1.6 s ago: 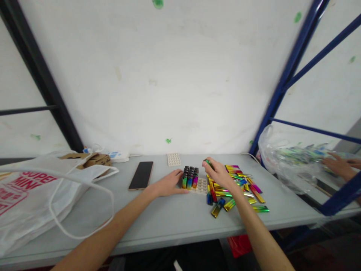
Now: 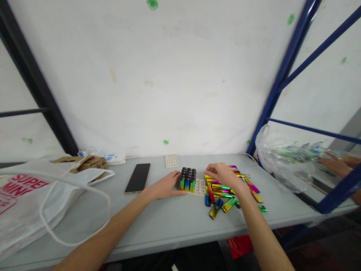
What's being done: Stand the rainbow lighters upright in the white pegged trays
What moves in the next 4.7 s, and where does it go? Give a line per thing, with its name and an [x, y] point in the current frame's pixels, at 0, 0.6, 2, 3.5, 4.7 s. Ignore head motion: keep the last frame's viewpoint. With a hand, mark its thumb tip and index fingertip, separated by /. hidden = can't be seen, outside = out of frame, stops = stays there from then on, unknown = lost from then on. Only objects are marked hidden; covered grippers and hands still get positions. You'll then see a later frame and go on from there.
magenta-gold lighter: hidden hidden [214, 166] [199, 174] [198, 176]
right hand: [205, 174]/[205, 176] [219, 172]/[217, 171] [206, 162]/[213, 171] [197, 172]/[201, 176] [212, 169]/[212, 168]

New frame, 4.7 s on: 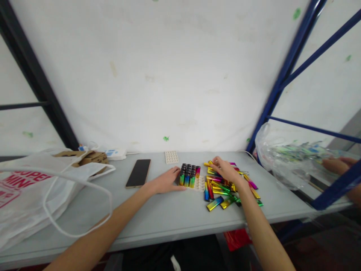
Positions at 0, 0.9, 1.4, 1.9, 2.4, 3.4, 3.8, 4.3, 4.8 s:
gold metallic lighter: hidden [209, 159] [211, 166] [208, 164] [204, 163] [197, 174] stops
left hand: [187, 190]/[186, 174] [186, 190]/[186, 173] [186, 190]/[187, 173] [187, 190]/[186, 173] [187, 190]/[187, 173] [186, 190]/[186, 173] [187, 190]/[186, 175] [176, 174]/[168, 158] [150, 169]/[141, 161]
right hand: [211, 165]/[212, 165] [207, 156]/[207, 162] [209, 160]/[213, 170] unknown

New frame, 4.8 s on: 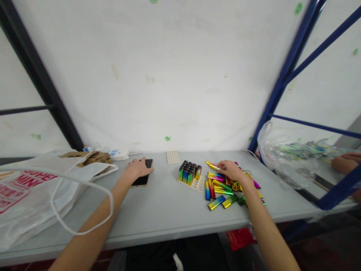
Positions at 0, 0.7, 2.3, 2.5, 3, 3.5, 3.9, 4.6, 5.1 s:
black smartphone: [142, 172] [140, 171] [137, 168] [136, 168] stops
gold metallic lighter: hidden hidden hidden [217, 165] [218, 157] [212, 157] [214, 159] [208, 157] [203, 175]
left hand: [152, 169]/[144, 161] [150, 170]/[139, 165] [145, 165]/[135, 162] [147, 165]/[138, 162] [181, 183]/[185, 165] [189, 189]/[186, 169] [189, 189]/[187, 169] [187, 190]/[186, 170] [187, 189]/[186, 172]
right hand: [218, 170]/[217, 169] [218, 170]/[217, 169] [218, 169]/[215, 167] [217, 165]/[215, 164] [219, 153]/[217, 152] [209, 152]/[210, 162] [211, 157]/[215, 164] [204, 157]/[208, 164] [201, 172]/[203, 175]

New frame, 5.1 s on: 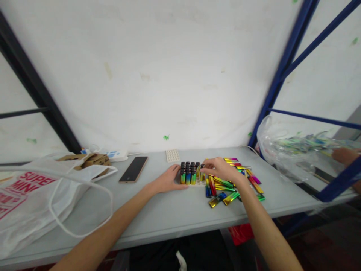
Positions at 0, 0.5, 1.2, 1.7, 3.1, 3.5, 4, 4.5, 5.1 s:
blue-gold lighter: [208, 190] [208, 190] [208, 190] [208, 190] [211, 158] [215, 156] [211, 159] [209, 158] [203, 164]
right hand: [200, 170]/[203, 173] [197, 172]/[203, 177] [199, 173]/[204, 178] [200, 179]/[201, 173] [214, 153]/[207, 159] [212, 147]/[215, 160] [209, 151]/[211, 162] [208, 150]/[207, 162] [202, 164]/[202, 163]

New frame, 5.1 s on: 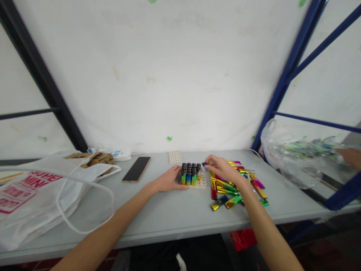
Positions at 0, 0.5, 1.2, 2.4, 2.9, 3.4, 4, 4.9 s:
blue-gold lighter: [205, 166] [201, 174] [200, 176] stops
red-gold lighter: [214, 190] [214, 190] [214, 190] [210, 187] [209, 178] [209, 159] [212, 160] [207, 167]
right hand: [205, 166]/[205, 165] [203, 173]/[200, 172] [201, 176]/[199, 174] [213, 191]/[208, 186] [208, 182]/[208, 179] [205, 161]/[205, 160] [204, 157]/[212, 166] [200, 169]/[201, 172]

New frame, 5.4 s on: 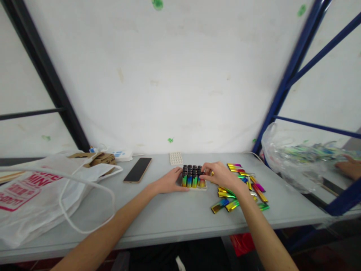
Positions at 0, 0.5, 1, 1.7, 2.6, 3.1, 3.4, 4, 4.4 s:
magenta-gold lighter: hidden hidden hidden [217, 167] [209, 162] [212, 163] [209, 163] [204, 163] [204, 169]
right hand: [200, 177]/[201, 175] [200, 180]/[203, 180] [205, 166]/[204, 169] [214, 167]/[213, 167] [206, 158]/[200, 155] [210, 153]/[213, 167] unknown

